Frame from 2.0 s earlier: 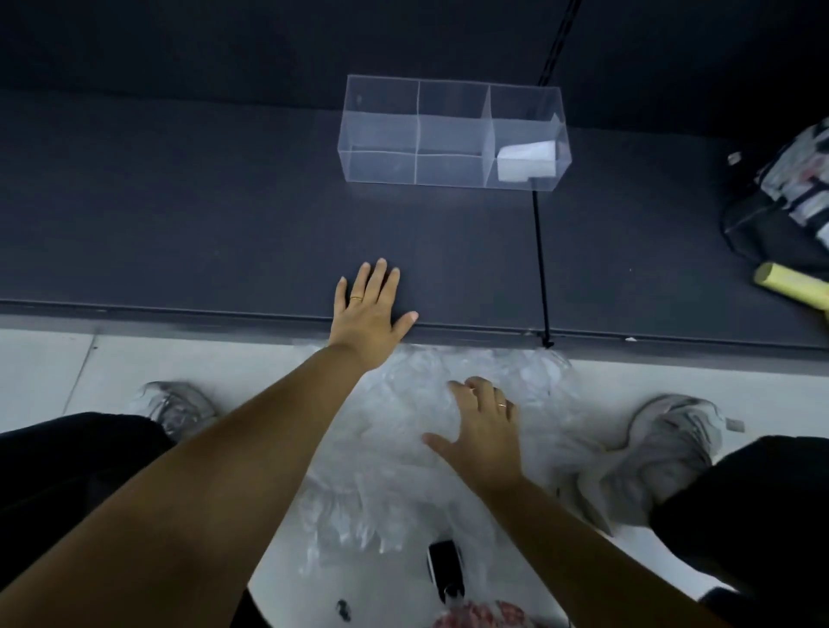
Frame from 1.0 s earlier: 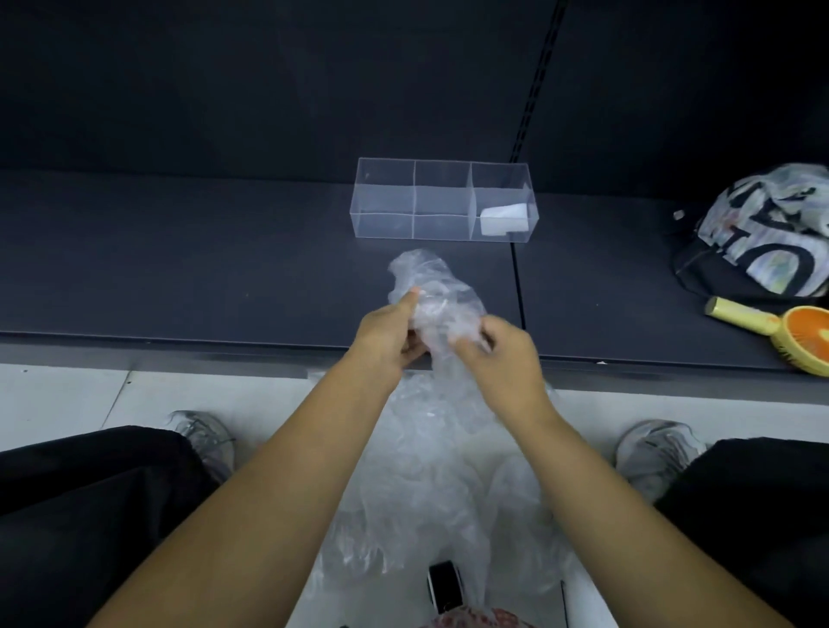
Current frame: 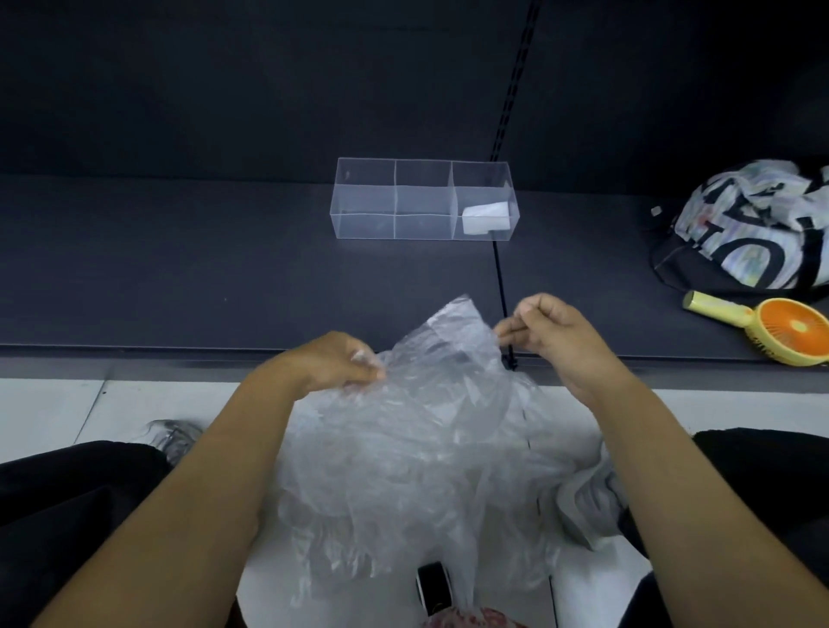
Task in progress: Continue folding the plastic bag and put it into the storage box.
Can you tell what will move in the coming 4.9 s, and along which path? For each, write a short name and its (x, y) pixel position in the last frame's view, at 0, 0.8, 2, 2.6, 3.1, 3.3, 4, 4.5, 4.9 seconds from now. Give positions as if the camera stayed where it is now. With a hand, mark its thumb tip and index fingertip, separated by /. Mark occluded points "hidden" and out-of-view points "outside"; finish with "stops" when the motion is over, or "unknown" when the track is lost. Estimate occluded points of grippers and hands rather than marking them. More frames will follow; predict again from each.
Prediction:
clear plastic bag: (434, 395) (427, 365) (393, 300) (390, 302) (410, 300) (419, 309) (419, 309) (417, 309) (426, 306)
left hand: (389, 371)/(382, 377) (429, 287)/(415, 304) (327, 252)/(326, 276) (346, 322)/(343, 330) (338, 337)/(338, 345) (324, 327)/(329, 343) (391, 316)/(372, 282) (394, 289)/(372, 260) (389, 289)/(372, 262)
right hand: (516, 302)/(510, 321) (457, 287)/(448, 308) (511, 242)/(514, 244) (432, 360)/(434, 349) (547, 329)/(539, 323) (550, 335)/(561, 325) (457, 307)/(480, 282) (428, 278)/(444, 249) (485, 277)/(508, 254)

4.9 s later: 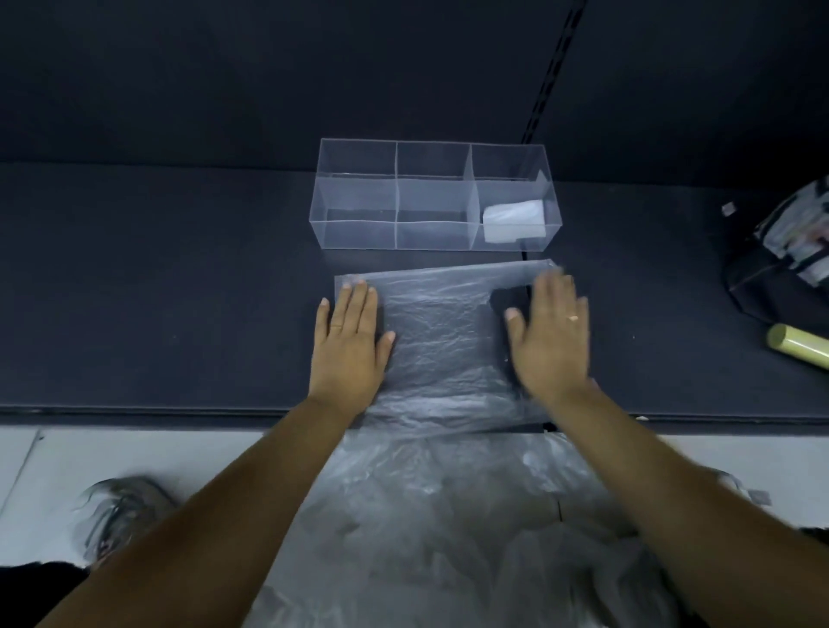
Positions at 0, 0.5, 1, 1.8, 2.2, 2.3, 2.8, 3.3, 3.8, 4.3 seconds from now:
clear plastic bag: (438, 347) (431, 349) (413, 352) (401, 325) (404, 325) (404, 327) (403, 329) (402, 326) (412, 323) (412, 320)
left hand: (390, 326)/(367, 286) (371, 434)/(375, 374) (364, 405)/(372, 405) (321, 303)/(313, 315) (383, 343)/(366, 299) (389, 352)/(366, 302) (386, 359)/(330, 299) (400, 380)/(379, 318) (377, 337)/(381, 343) (350, 325)/(352, 335)
right hand: (515, 309)/(546, 277) (542, 386)/(564, 345) (435, 423)/(430, 406) (515, 299)/(531, 319) (517, 294)/(532, 296) (490, 292)/(496, 268) (462, 314)/(475, 274) (466, 352)/(468, 357) (463, 378)/(449, 308) (464, 316)/(468, 330)

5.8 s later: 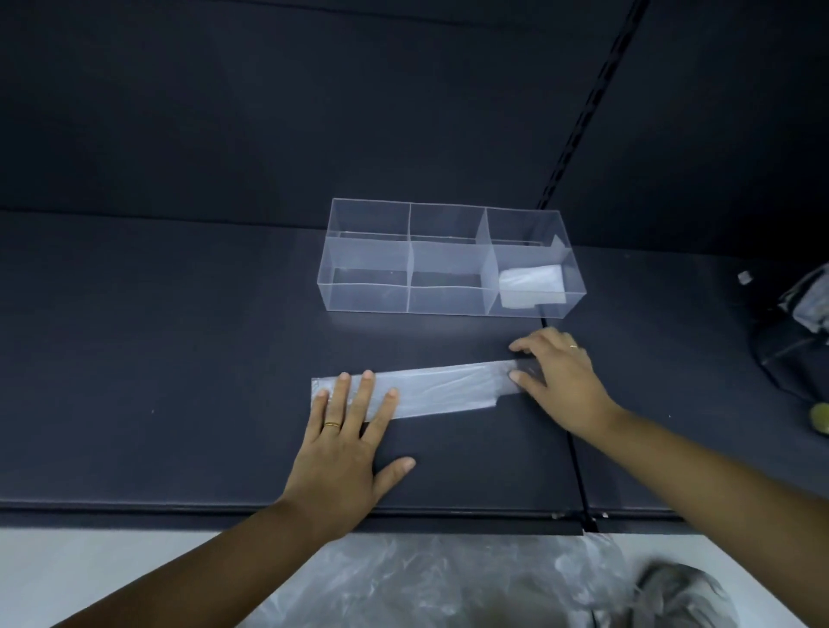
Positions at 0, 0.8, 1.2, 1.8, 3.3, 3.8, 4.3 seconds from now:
clear plastic bag: (427, 391) (450, 444) (444, 428) (442, 462) (433, 433) stops
left hand: (406, 452)/(382, 401) (526, 552)/(499, 432) (466, 438)/(488, 449) (413, 394)/(417, 398) (418, 401)/(427, 398) (435, 457)/(423, 399) (436, 459)/(407, 385)
right hand: (514, 366)/(512, 344) (521, 519)/(507, 505) (494, 434)/(464, 404) (474, 503)/(478, 508) (451, 441)/(460, 435) (446, 438)/(456, 425) (435, 429)/(456, 426)

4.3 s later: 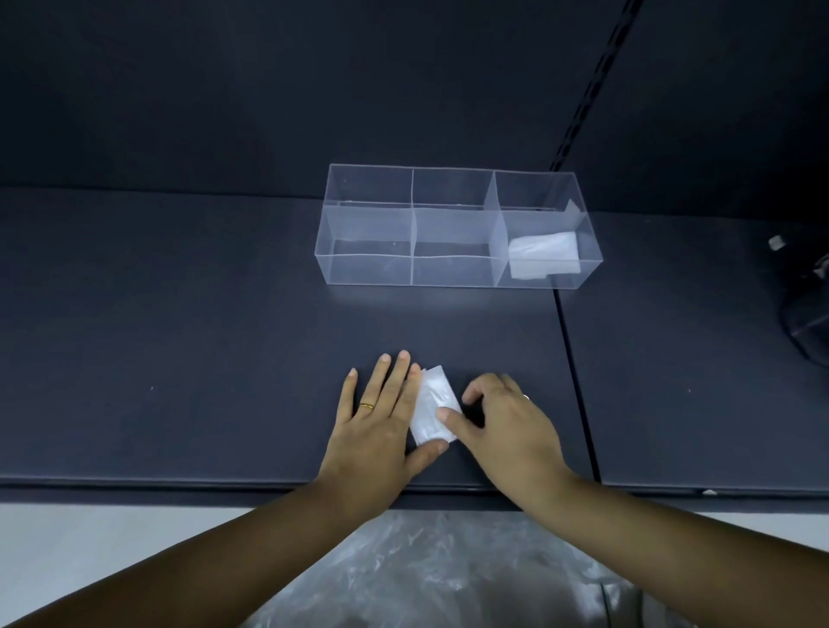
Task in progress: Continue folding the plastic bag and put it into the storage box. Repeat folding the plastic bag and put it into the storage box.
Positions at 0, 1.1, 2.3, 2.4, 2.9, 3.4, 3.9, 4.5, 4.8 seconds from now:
clear plastic bag: (434, 405) (541, 248) (543, 257) stops
clear plastic bag: hidden hidden outside outside (410, 427) (363, 393) (352, 455) (364, 434) (370, 426)
left hand: (441, 435)/(411, 361) (444, 285)/(427, 233) (336, 453)/(343, 392) (310, 414)/(348, 399) (356, 400)/(349, 380) (396, 436)/(402, 400) (364, 381)/(380, 391) (309, 346)/(309, 329) (331, 348)/(336, 359)
right hand: (441, 405)/(462, 402) (559, 238)/(570, 235) (399, 564)/(434, 593) (423, 528)/(471, 562) (518, 334)/(497, 340) (416, 470)/(446, 401) (418, 382)/(425, 391) (411, 417)/(420, 424) (445, 374)/(451, 390)

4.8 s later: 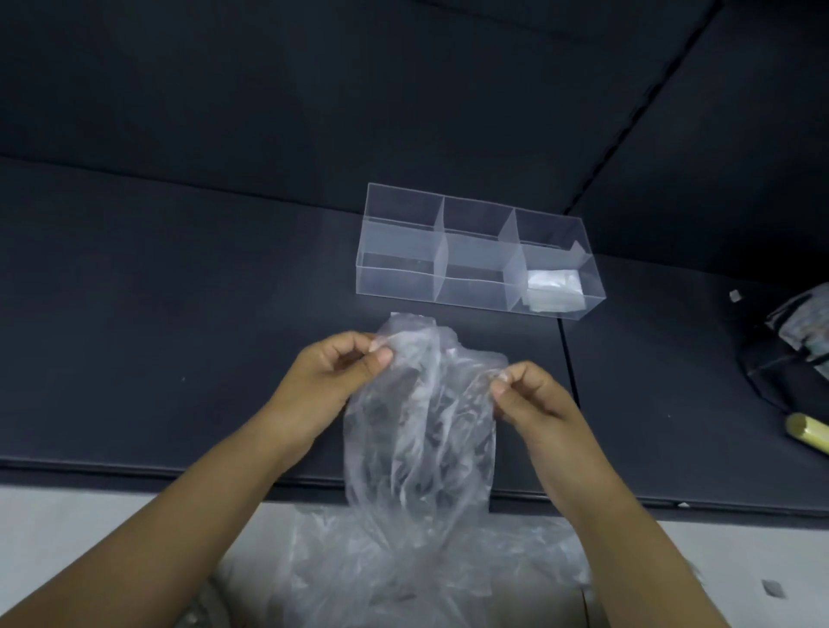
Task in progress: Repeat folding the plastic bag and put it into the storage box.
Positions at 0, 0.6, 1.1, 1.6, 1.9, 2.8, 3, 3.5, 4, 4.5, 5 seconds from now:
clear plastic bag: (421, 427) (423, 417) (478, 459) (385, 431) (378, 429) (384, 390) (385, 400) (382, 372) (387, 375) (409, 392) (410, 390)
left hand: (392, 355)/(395, 365) (343, 336)/(349, 358) (365, 326)/(352, 312) (368, 336)/(361, 359) (340, 323)/(340, 345) (280, 332)/(296, 358) (296, 394)/(319, 405) (284, 364)/(297, 378) (306, 414)/(308, 418) (294, 464)/(296, 481) (361, 526)/(348, 458)
right hand: (487, 385)/(491, 400) (509, 377)/(487, 372) (510, 319)/(512, 341) (492, 398)/(481, 363) (452, 409)/(455, 390) (510, 385)/(494, 366) (477, 454)/(487, 421) (553, 402)/(551, 432) (553, 409)/(552, 429) (580, 431)/(597, 435) (359, 394)/(382, 346)

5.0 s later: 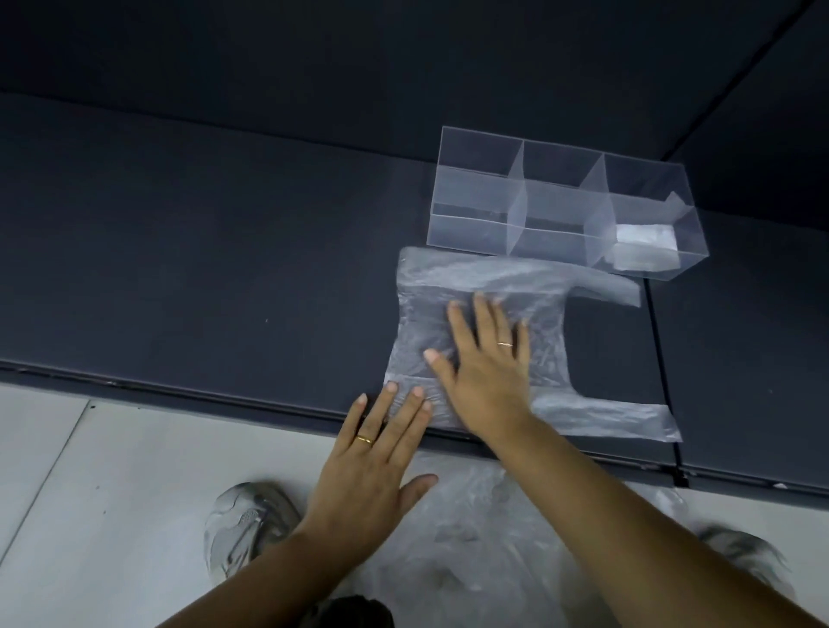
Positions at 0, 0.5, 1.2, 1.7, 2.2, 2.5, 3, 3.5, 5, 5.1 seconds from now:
clear plastic bag: (482, 343) (478, 352) (475, 354) (471, 354) (461, 354) (445, 373) (440, 342) (441, 345) (454, 346) (455, 347)
left hand: (431, 469)/(418, 405) (429, 337)/(431, 301) (416, 349)/(417, 314) (436, 423)/(412, 361) (412, 421)/(417, 414) (362, 369)/(379, 372) (367, 295)/(359, 309) (406, 347)/(386, 300) (429, 386)/(440, 364) (428, 384)/(442, 367)
right hand: (431, 344)/(454, 298) (454, 305)/(455, 268) (569, 325)/(597, 285) (612, 389)/(647, 359) (453, 442)/(460, 422) (588, 431)/(584, 444) (591, 322)/(600, 350) (589, 322)/(599, 335) (523, 378)/(523, 382) (492, 400)/(502, 353)

